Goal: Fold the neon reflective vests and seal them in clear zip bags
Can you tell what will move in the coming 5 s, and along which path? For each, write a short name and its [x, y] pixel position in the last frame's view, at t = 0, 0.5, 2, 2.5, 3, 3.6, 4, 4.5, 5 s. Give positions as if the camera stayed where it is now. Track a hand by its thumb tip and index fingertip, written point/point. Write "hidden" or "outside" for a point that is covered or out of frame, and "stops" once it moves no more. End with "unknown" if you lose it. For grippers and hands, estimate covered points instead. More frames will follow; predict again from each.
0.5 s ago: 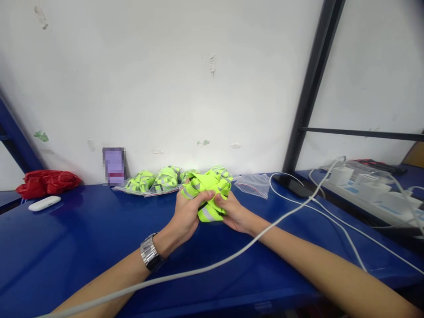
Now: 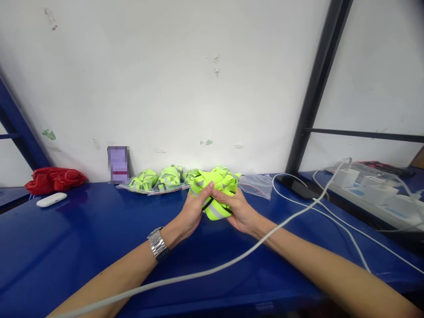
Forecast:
neon yellow reflective vest: [213, 193] [218, 190] [226, 185] [258, 160] [265, 154] [251, 163] [224, 186] [217, 200] [222, 198]
clear zip bag: [256, 185] [256, 185] [256, 185] hidden hidden [226, 157] [179, 173] [173, 185] [187, 209]
left hand: [212, 184]/[213, 173] [210, 188]/[220, 177] [207, 180]/[207, 177] [244, 198]/[253, 192] unknown
right hand: [214, 193]/[208, 179] [215, 196]/[212, 181] [220, 188]/[224, 176] [253, 161]/[258, 153] [260, 156]/[266, 150] [247, 168]/[248, 155] [223, 193]/[220, 177] [215, 206]/[212, 192] [221, 202]/[217, 192]

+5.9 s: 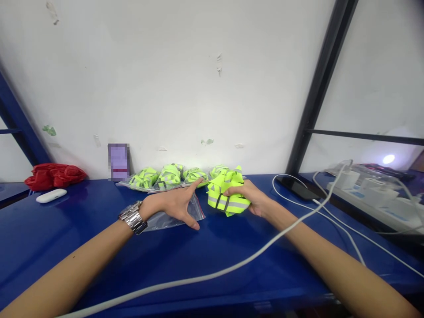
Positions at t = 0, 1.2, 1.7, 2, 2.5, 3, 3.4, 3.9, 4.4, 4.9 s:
neon yellow reflective vest: [227, 192] [214, 206] [216, 202] [212, 200] [213, 201] [213, 210] [212, 207] [212, 207] [212, 209] [212, 205]
clear zip bag: [174, 210] [162, 205] [162, 201] [160, 195] [160, 198] [164, 206] [165, 206] [163, 203] [168, 206] [163, 208]
left hand: [198, 227]/[205, 177] [201, 222]/[199, 177] [200, 223]/[207, 180] [191, 208]/[207, 179] [205, 212]/[205, 177] [209, 220]/[205, 183] [208, 221]/[206, 181] [193, 224]/[211, 188] [201, 220]/[205, 181] [201, 216]/[210, 182]
right hand: [225, 196]/[221, 186] [209, 212]/[206, 196] [211, 206]/[210, 192] [207, 202]/[208, 190] [208, 205]/[207, 191] [202, 210]/[204, 201] [202, 211]/[202, 200] [204, 216]/[204, 198] [201, 216]/[204, 202] [200, 211]/[201, 199]

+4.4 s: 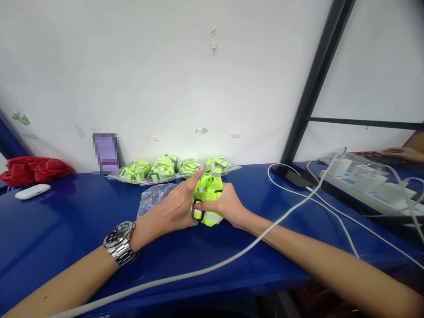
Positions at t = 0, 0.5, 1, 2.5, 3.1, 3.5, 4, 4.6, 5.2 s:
clear zip bag: [156, 199] [150, 201] [147, 190] [151, 203] [154, 206] [150, 203] [150, 205] [155, 198] [152, 201]
left hand: [197, 211]/[200, 171] [197, 207]/[205, 172] [193, 203]/[189, 179] [202, 209]/[200, 182] [204, 210]/[201, 181] [200, 205]/[196, 178] [195, 204]/[202, 180] [193, 199]/[200, 174] [192, 202]/[200, 176]
right hand: [197, 208]/[199, 192] [195, 203]/[196, 190] [196, 203]/[198, 185] [197, 213]/[198, 194] [199, 207]/[202, 185] [196, 213]/[197, 196] [199, 213]/[200, 212] [200, 208]/[200, 199] [203, 211]/[207, 203]

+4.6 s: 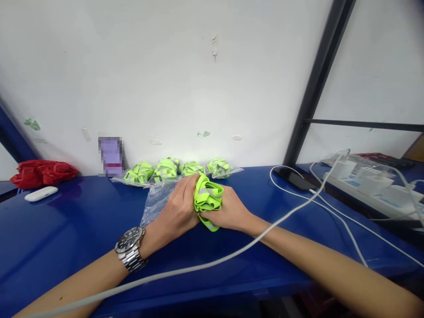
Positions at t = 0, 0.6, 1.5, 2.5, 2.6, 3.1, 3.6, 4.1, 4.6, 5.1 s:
neon yellow reflective vest: [208, 201] [211, 206] [206, 200] [204, 207] [203, 206] [203, 204] [207, 193] [203, 199] [198, 199] [207, 200]
clear zip bag: [159, 200] [157, 202] [161, 184] [165, 191] [164, 190] [164, 191] [173, 186] [172, 190] [170, 190] [160, 185]
left hand: [196, 201]/[203, 176] [195, 203]/[203, 178] [195, 201]/[196, 177] [197, 207]/[201, 189] [195, 206]/[200, 191] [192, 206]/[203, 194] [199, 200]/[195, 202] [191, 202]/[189, 209] [195, 204]/[190, 214] [195, 209]/[204, 180]
right hand: [202, 210]/[203, 201] [206, 213]/[209, 205] [212, 203]/[200, 186] [203, 233]/[197, 204] [201, 226]/[197, 207] [196, 215]/[195, 213] [210, 187]/[206, 191] [202, 210]/[204, 203] [200, 209]/[197, 201] [209, 192]/[214, 197]

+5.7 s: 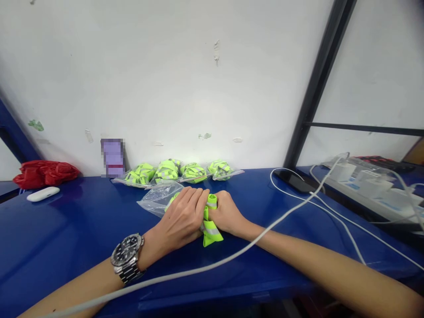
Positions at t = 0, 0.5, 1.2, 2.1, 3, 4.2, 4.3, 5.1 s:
neon yellow reflective vest: [204, 215] [206, 206] [201, 200] [201, 212] [208, 212] [182, 203] stops
clear zip bag: [162, 201] [160, 196] [158, 201] [157, 208] [164, 205] [181, 208] stops
left hand: [200, 216]/[210, 196] [196, 212]/[203, 181] [192, 211]/[198, 183] [193, 220]/[200, 194] [209, 225]/[212, 196] [212, 232]/[220, 208] [213, 234]/[218, 205] [214, 230]/[220, 201]
right hand: [207, 208]/[216, 212] [208, 198]/[213, 202] [204, 204]/[206, 204] [208, 214]/[199, 185] [204, 210]/[206, 192] [199, 213]/[208, 218] [197, 216]/[210, 217] [203, 219]/[213, 221]

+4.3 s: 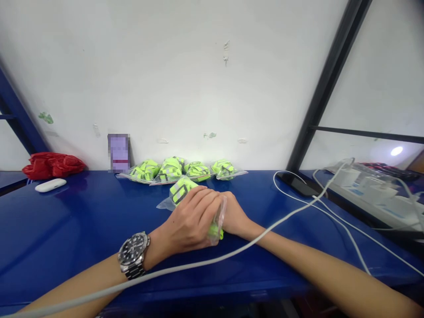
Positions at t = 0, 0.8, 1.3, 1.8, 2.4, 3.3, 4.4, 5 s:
neon yellow reflective vest: [189, 199] [188, 198] [200, 193] [206, 201] [210, 194] [211, 191] stops
clear zip bag: [190, 203] [191, 205] [204, 190] [209, 194] [210, 188] [212, 184] stops
left hand: [220, 230]/[226, 202] [221, 227]/[228, 199] [213, 210]/[201, 169] [206, 186]/[210, 173] [203, 162]/[200, 166] [203, 168]/[198, 168] [196, 167]/[193, 166] [191, 161]/[193, 151]
right hand: [204, 212]/[216, 215] [209, 216]/[219, 218] [218, 184]/[221, 183] [234, 168]/[222, 176] [231, 162]/[229, 161] [234, 174]/[230, 168] [237, 169]/[237, 170] [237, 165]/[234, 157]

